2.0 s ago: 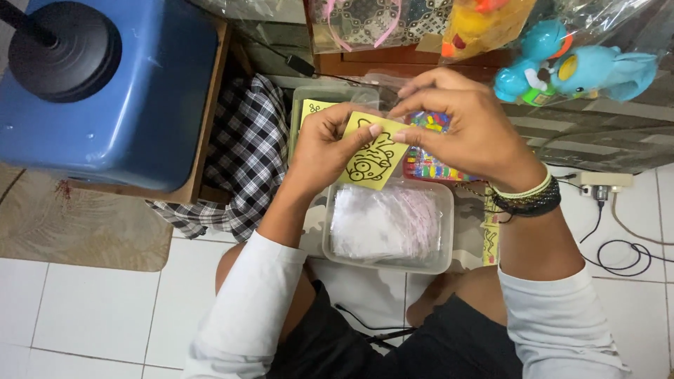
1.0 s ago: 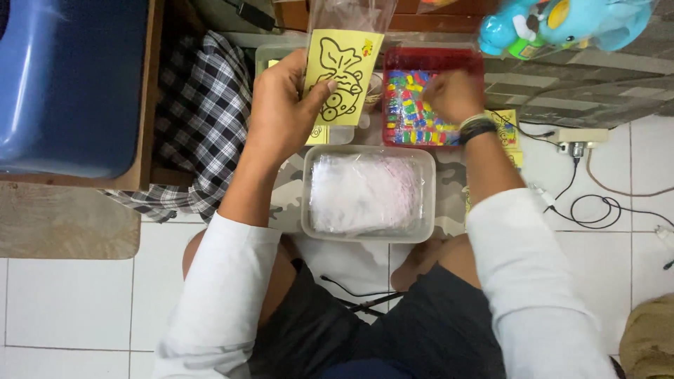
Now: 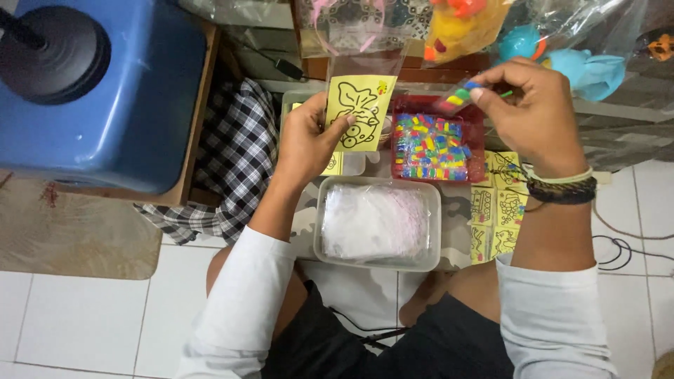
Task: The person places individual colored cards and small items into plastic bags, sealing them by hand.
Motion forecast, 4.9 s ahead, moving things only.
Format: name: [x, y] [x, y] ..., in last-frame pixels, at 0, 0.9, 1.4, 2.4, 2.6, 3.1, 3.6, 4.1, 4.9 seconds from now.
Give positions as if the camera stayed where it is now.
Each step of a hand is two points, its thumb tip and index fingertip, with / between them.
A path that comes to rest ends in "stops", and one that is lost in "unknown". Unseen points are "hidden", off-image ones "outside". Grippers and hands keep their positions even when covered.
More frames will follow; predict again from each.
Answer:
yellow fish drawing card: [358, 113] [378, 127] [386, 131] [344, 100] [350, 97] [344, 93] [369, 106] [397, 125] [386, 126]
clear zip bag: [362, 93] [389, 106] [397, 111] [348, 80] [356, 75] [349, 73] [376, 84] [405, 102] [398, 103]
strip of colored packets: [459, 98] [440, 71] [406, 101] [348, 110] [349, 107] [345, 103] [373, 116] [399, 134] [392, 140]
wooden toothpick: hidden hidden hidden hidden hidden hidden [469, 61] [435, 77] [401, 90]
left hand: [350, 121]/[350, 106] [370, 133]/[363, 130] [375, 141]/[377, 122] [335, 111]/[332, 92] [338, 111]/[335, 92] [334, 106]/[330, 87] [360, 117]/[356, 108] [387, 133]/[386, 119] [385, 135]/[380, 129]
right hand: [476, 97]/[471, 87] [461, 62]/[463, 53] [424, 99]/[418, 89] [386, 127]/[384, 124] [377, 147]/[394, 116] [390, 125]/[388, 119] [468, 52]/[485, 29] [440, 69]/[457, 52] [399, 96]/[392, 90]

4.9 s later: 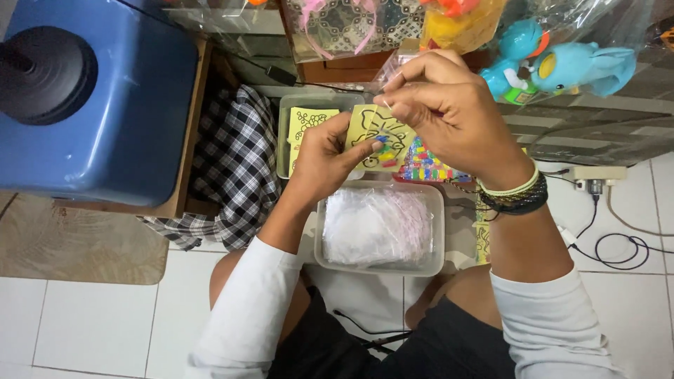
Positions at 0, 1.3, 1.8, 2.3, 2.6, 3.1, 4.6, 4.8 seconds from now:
yellow fish drawing card: [379, 138] [364, 138] [368, 135] [355, 131] [355, 131] [358, 139] [551, 161] [610, 180]
clear zip bag: [388, 116] [364, 117] [367, 111] [355, 111] [355, 114] [359, 132] [551, 161] [610, 182]
strip of colored packets: [385, 152] [356, 162] [356, 158] [342, 154] [343, 154] [347, 158] [549, 187] [605, 196]
left hand: [378, 147]/[373, 141] [340, 114]/[343, 115] [340, 109]/[321, 67] [343, 115]/[343, 91] [343, 117]/[345, 94] [348, 125]/[347, 114] [371, 209]/[376, 196] [364, 228]/[366, 209]
right hand: [386, 113]/[379, 105] [387, 111]/[387, 109] [399, 84]/[387, 100] [383, 96]/[395, 52] [376, 123]/[381, 91] [384, 124]/[386, 115] [584, 149]/[598, 150] [647, 175]/[658, 179]

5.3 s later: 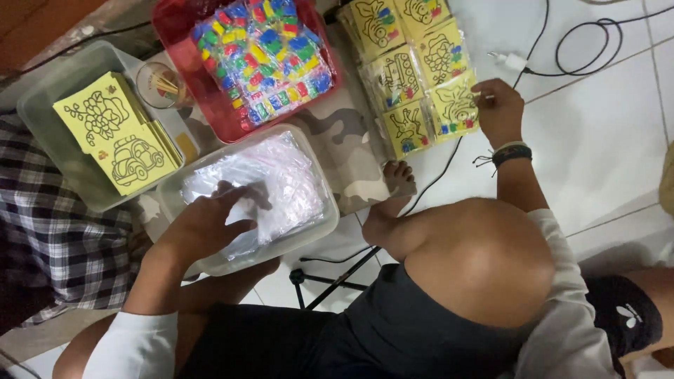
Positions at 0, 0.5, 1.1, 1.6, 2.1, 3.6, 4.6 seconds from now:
yellow fish drawing card: [455, 104] [451, 112] [419, 129] stops
clear zip bag: [455, 104] [451, 112] [419, 129] stops
strip of colored packets: [457, 126] [452, 133] [430, 150] [430, 150] [430, 150] hidden hidden
clear zip bag: hidden hidden hidden hidden [254, 180] [254, 173] [124, 203]
left hand: [254, 221]/[247, 190] [249, 211]/[240, 187] [228, 209]/[229, 180] [223, 208]/[233, 192] [225, 208]/[238, 197] [252, 199]/[248, 186] [154, 216]/[158, 203]
right hand: [480, 99]/[473, 91] [479, 104]/[472, 101] outside [270, 173]/[254, 147] [277, 182]/[263, 156] [259, 154]/[251, 151] [80, 181]/[56, 181]

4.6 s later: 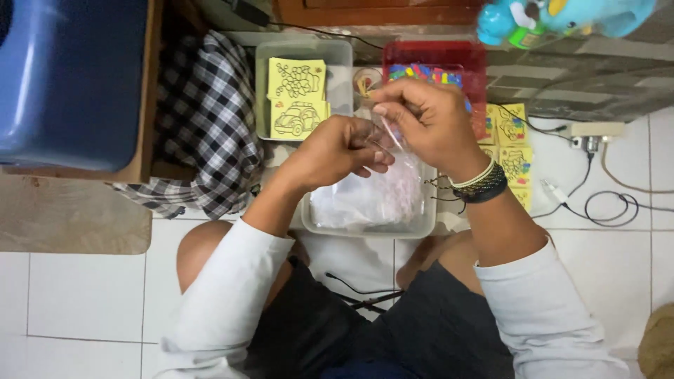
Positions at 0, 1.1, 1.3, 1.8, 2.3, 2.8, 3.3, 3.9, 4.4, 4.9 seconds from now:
clear zip bag: [381, 137] [317, 29] [267, 10] [233, 9] [247, 24] [379, 68] [372, 97] [372, 49] [363, 65] [390, 67]
yellow flower drawing card: [296, 80] [296, 80] [296, 80] [310, 84] [339, 58] outside outside [372, 62] [356, 97] [386, 94]
left hand: [377, 158]/[386, 151] [296, 74]/[294, 56] [269, 63]/[259, 49] [235, 53]/[222, 38] [255, 62]/[245, 53] [371, 98]/[368, 84] [384, 106]/[380, 91] [366, 92]/[368, 80] [365, 83]/[363, 75] [381, 106]/[388, 81]
right hand: [385, 108]/[378, 100] [377, 86]/[376, 66] [333, 105]/[327, 95] [320, 93]/[322, 92] [382, 66]/[371, 40] outside outside [414, 26]/[413, 6] [390, 70]/[389, 47] [416, 51]/[420, 48]

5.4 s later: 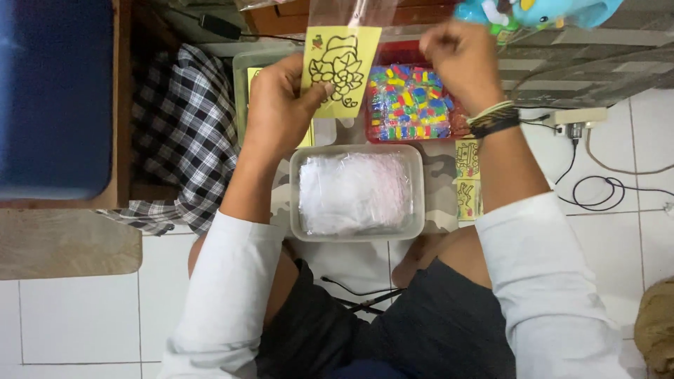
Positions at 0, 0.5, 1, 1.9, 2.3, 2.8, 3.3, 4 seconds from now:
clear zip bag: [344, 51] [336, 44] [340, 44] [385, 56] [377, 55] [282, 6] [282, 16] [283, 15]
yellow flower drawing card: [338, 72] [329, 68] [335, 71] [369, 86] [368, 86] [287, 32] [283, 37] [286, 40]
strip of colored packets: hidden hidden [447, 44] [417, 38] [398, 57] [292, 42] [282, 48] [285, 48]
left hand: [325, 90]/[328, 74] [317, 88]/[316, 70] [324, 91]/[323, 69] [354, 102]/[354, 88] [357, 104]/[353, 98] [287, 62]/[279, 42] [273, 69]/[263, 47] [279, 69]/[267, 50]
right hand: [430, 51]/[423, 47] [412, 105]/[409, 102] [459, 30]/[456, 23] [431, 37]/[426, 11] [422, 36]/[414, 9] [389, 26]/[384, 16] [353, 82]/[364, 79] [351, 57]/[350, 56]

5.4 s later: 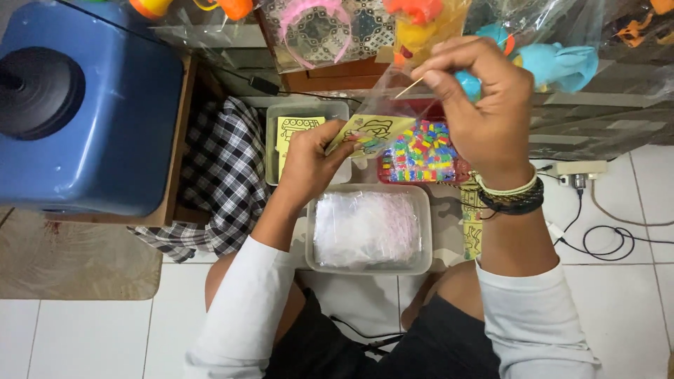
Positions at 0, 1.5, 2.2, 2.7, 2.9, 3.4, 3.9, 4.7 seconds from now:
clear zip bag: [379, 114] [378, 111] [358, 133] [355, 117] [355, 118] [358, 118] [353, 116] [364, 149]
yellow flower drawing card: [369, 136] [370, 133] [356, 152] [351, 142] [355, 144] [359, 142] [355, 135] [364, 150]
strip of colored packets: [364, 141] [370, 143] [353, 169] [348, 160] [356, 162] [357, 165] [353, 155] [363, 174]
left hand: [356, 146]/[355, 136] [360, 149]/[359, 140] [356, 133]/[356, 127] [334, 116]/[331, 103] [322, 106]/[323, 93] [352, 129]/[349, 105] [346, 126]/[345, 106] [342, 141]/[342, 129]
right hand: [423, 76]/[428, 73] [393, 124]/[397, 94] [370, 131]/[376, 109] [375, 113]/[373, 118] [384, 97]/[380, 115] [390, 90]/[385, 108] [370, 124]/[371, 105] [383, 121]/[384, 121]

